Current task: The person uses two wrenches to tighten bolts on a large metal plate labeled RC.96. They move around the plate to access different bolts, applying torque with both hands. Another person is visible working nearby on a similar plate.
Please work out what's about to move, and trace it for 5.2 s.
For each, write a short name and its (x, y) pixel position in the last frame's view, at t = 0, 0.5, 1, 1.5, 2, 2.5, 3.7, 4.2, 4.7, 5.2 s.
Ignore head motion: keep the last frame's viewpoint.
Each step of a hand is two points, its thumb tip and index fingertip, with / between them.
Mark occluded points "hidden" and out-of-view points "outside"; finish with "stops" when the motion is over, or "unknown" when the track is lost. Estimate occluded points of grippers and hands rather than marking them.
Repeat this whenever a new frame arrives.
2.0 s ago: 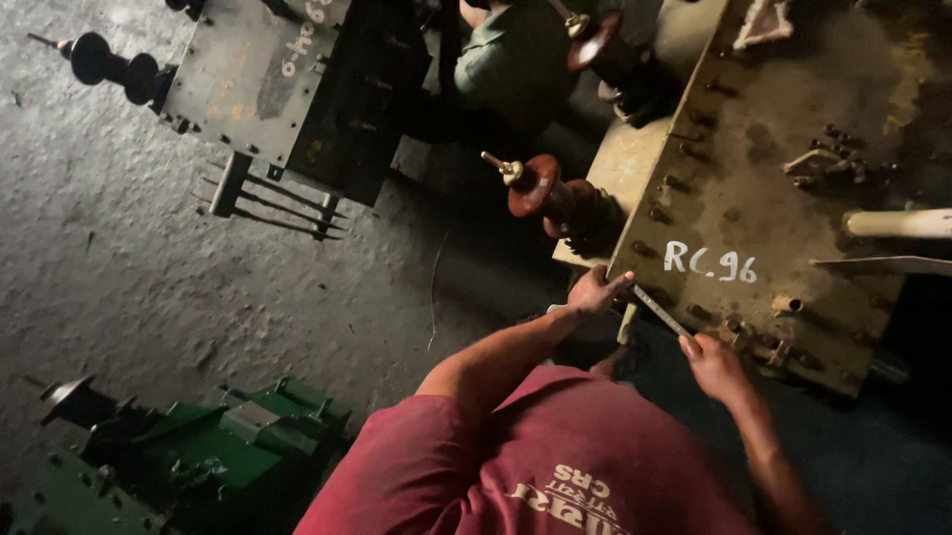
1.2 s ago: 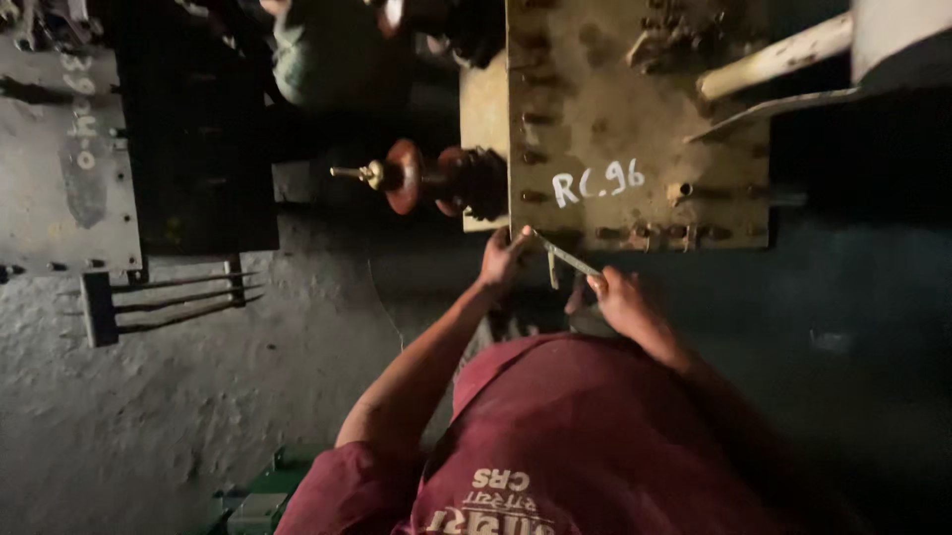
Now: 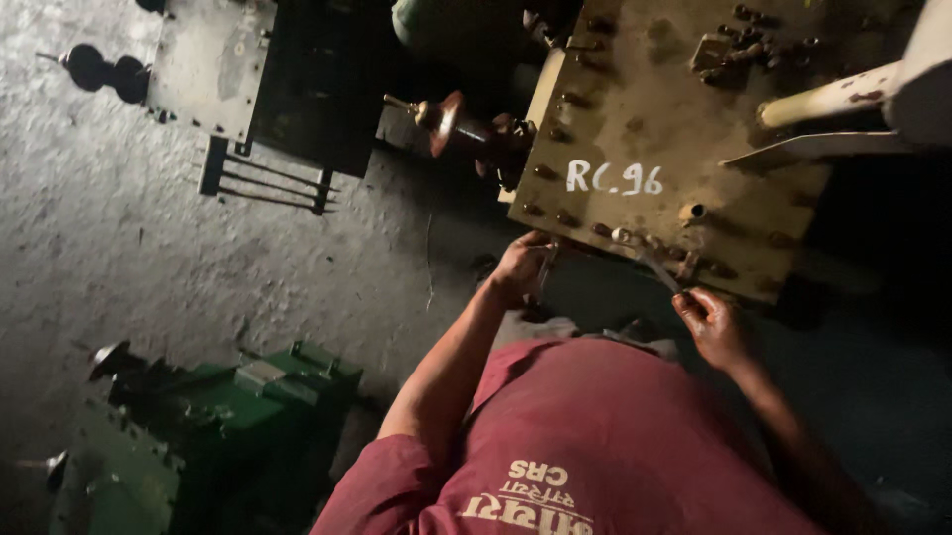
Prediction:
long silver ring wrench: (663, 273) (660, 258) (645, 241) (644, 234) (605, 250) (627, 236) (642, 204) (622, 226) (657, 199) (639, 213)
open-ended steel wrench: (544, 269) (548, 265) (546, 266) (553, 262) (550, 255) (555, 253) stops
left hand: (554, 249)/(563, 237) (567, 237)/(573, 239) (562, 233)/(569, 227) (570, 234)/(583, 233) (576, 206)/(585, 212) (579, 193)/(597, 207) (588, 193)/(592, 205) (596, 198)/(600, 197) (590, 199)/(593, 207) (585, 197)/(590, 197)
right hand: (677, 300)/(677, 300) (670, 276)/(676, 269) (651, 240)/(663, 234) (642, 235)/(654, 241) (605, 252)/(615, 262) (628, 234)/(637, 243) (635, 189)/(643, 192) (624, 222)/(633, 231) (648, 192)/(662, 197) (635, 206)/(648, 217)

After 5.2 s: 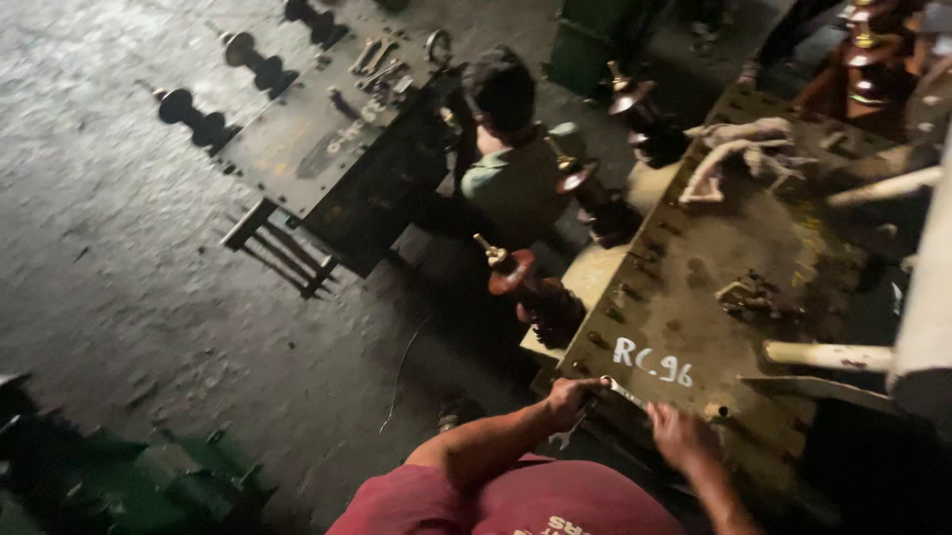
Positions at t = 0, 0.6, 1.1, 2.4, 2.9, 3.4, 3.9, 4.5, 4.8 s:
long silver ring wrench: (647, 407) (640, 407) (620, 417) (642, 405) (631, 414) (652, 389) (634, 414) (630, 416) (647, 400)
left hand: (606, 380)/(609, 381) (606, 375)/(623, 386) (613, 354)/(630, 365) (622, 368)/(634, 382) (623, 369)/(634, 383) (616, 372)/(623, 389) (613, 375)/(624, 389) (621, 382)/(626, 391) (608, 378)/(621, 390)
right hand: (647, 400)/(653, 413) (639, 406)/(643, 411) (632, 400)/(633, 408) (644, 401)/(647, 411) (632, 409)/(636, 417) (652, 378)/(651, 379) (633, 406)/(635, 415) (630, 408)/(632, 419) (647, 394)/(651, 401)

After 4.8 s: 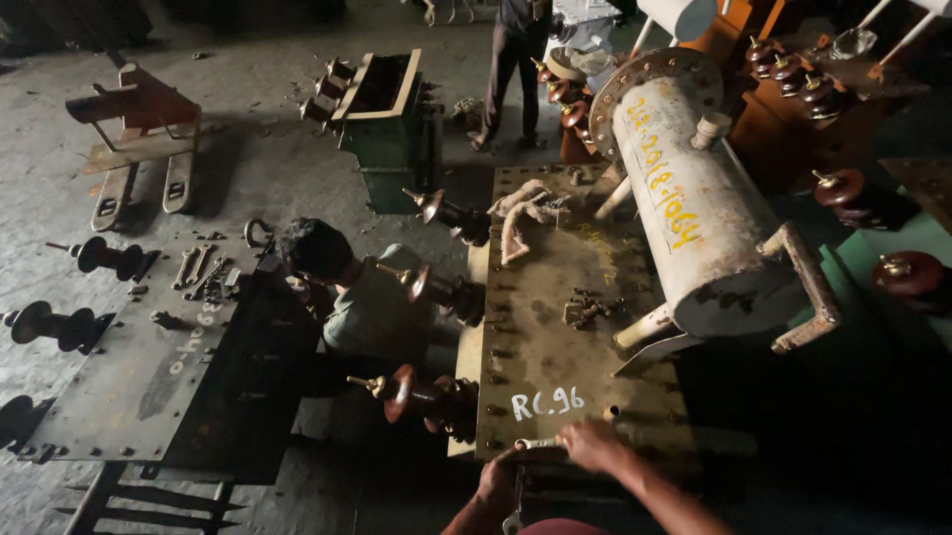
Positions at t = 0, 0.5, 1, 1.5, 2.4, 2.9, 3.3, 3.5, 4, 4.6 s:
long silver ring wrench: (559, 441) (550, 456) (558, 453) (559, 430) (564, 435) (553, 460) (556, 457) (563, 437) (553, 465) (562, 446)
right hand: (556, 436)/(563, 440) (554, 453)/(564, 462) (551, 444)/(558, 449) (552, 422)/(558, 425) (552, 427)/(560, 433) (552, 452)/(564, 463) (555, 450)/(567, 457) (552, 433)/(564, 442) (549, 457)/(560, 466) (551, 439)/(561, 448)

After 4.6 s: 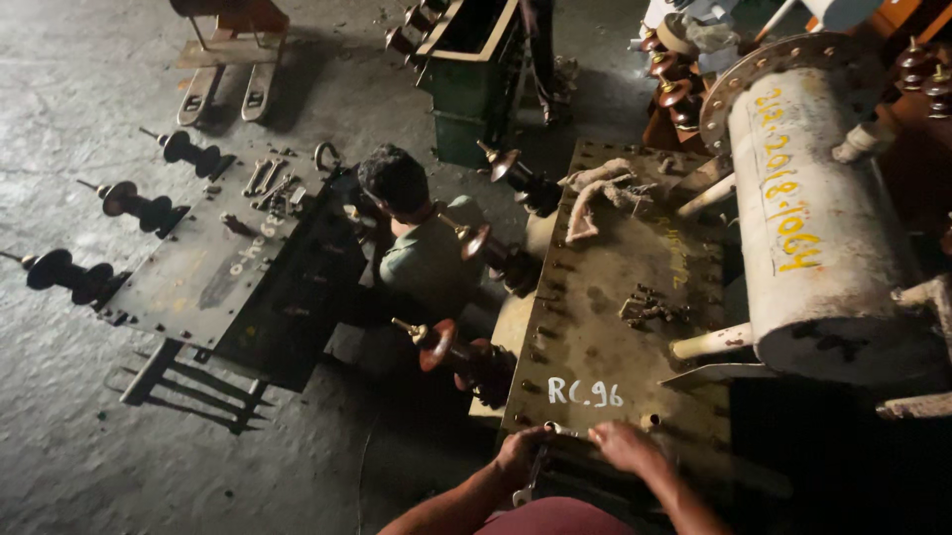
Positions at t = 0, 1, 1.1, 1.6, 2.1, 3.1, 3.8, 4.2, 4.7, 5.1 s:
long silver ring wrench: (592, 438) (595, 419) (596, 419) (583, 453) (596, 417) (597, 440) (588, 443) (587, 448) (612, 473) (628, 465)
open-ended steel wrench: (533, 474) (534, 473) (534, 472) (533, 473) (534, 474) (536, 474) (532, 473) (531, 471) (539, 486) (546, 506)
left hand: (547, 420)/(556, 426) (545, 417)/(559, 420) (547, 417)/(562, 421) (549, 415)/(557, 415) (552, 414)/(562, 423) (550, 416)/(555, 433) (548, 418)/(557, 425) (544, 416)/(557, 426) (544, 455)/(546, 446) (561, 470)/(560, 469)
right hand: (582, 428)/(590, 439) (588, 416)/(595, 423) (587, 414)/(595, 419) (581, 448)/(590, 460) (587, 410)/(591, 415) (588, 433)/(590, 433) (581, 433)/(592, 444) (583, 435)/(589, 439) (606, 467)/(617, 476) (619, 460)/(628, 462)

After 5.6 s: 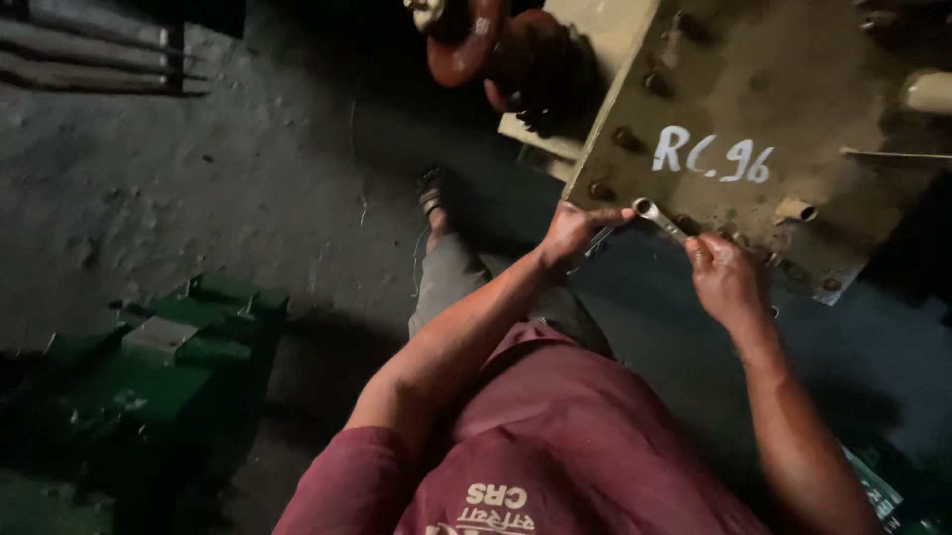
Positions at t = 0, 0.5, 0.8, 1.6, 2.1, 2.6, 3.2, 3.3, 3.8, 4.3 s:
long silver ring wrench: (690, 244) (681, 246) (709, 221) (712, 228) (726, 206) (682, 244) (729, 201) (708, 220) (681, 245) (700, 226)
left hand: (628, 214)/(625, 201) (621, 198)/(621, 185) (622, 194)/(621, 182) (622, 191)/(624, 186) (626, 190)/(628, 202) (622, 191)/(627, 187) (621, 191)/(623, 180) (623, 190)/(627, 191) (621, 190)/(623, 177) (625, 188)/(628, 190)
right hand: (685, 241)/(688, 256) (688, 245)/(694, 260) (705, 223)/(714, 221) (709, 225)/(712, 224) (716, 216)/(721, 210) (684, 242)/(681, 268) (710, 200)/(714, 197) (706, 224)/(706, 245) (678, 241)/(678, 258) (692, 228)/(695, 253)

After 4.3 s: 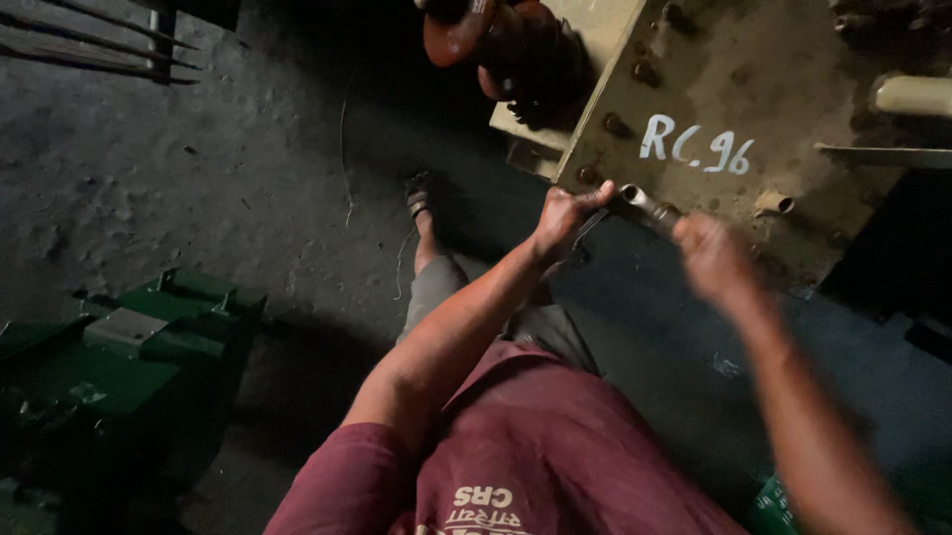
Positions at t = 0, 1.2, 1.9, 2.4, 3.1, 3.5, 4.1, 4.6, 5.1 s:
long silver ring wrench: (683, 227) (644, 250) (677, 227) (636, 254) (663, 222) (617, 243) (670, 204) (605, 248) (666, 186)
open-ended steel wrench: (589, 226) (588, 225) (586, 225) (585, 225) (558, 238) (555, 234) (549, 232) (546, 234) (538, 222)
left hand: (611, 187)/(614, 190) (610, 186)/(614, 186) (606, 185)/(611, 187) (605, 186)/(609, 190) (625, 181)/(557, 153) (621, 177)/(571, 165) (613, 169)/(558, 150) (608, 172)/(573, 155) (599, 162)/(551, 145)
right hand: (675, 228)/(678, 254) (650, 252)/(643, 267) (683, 221)/(686, 230) (639, 253)/(628, 268) (657, 225)/(661, 247) (618, 243)/(608, 264) (683, 211)/(682, 206) (596, 258)/(589, 272) (690, 192)/(678, 187)

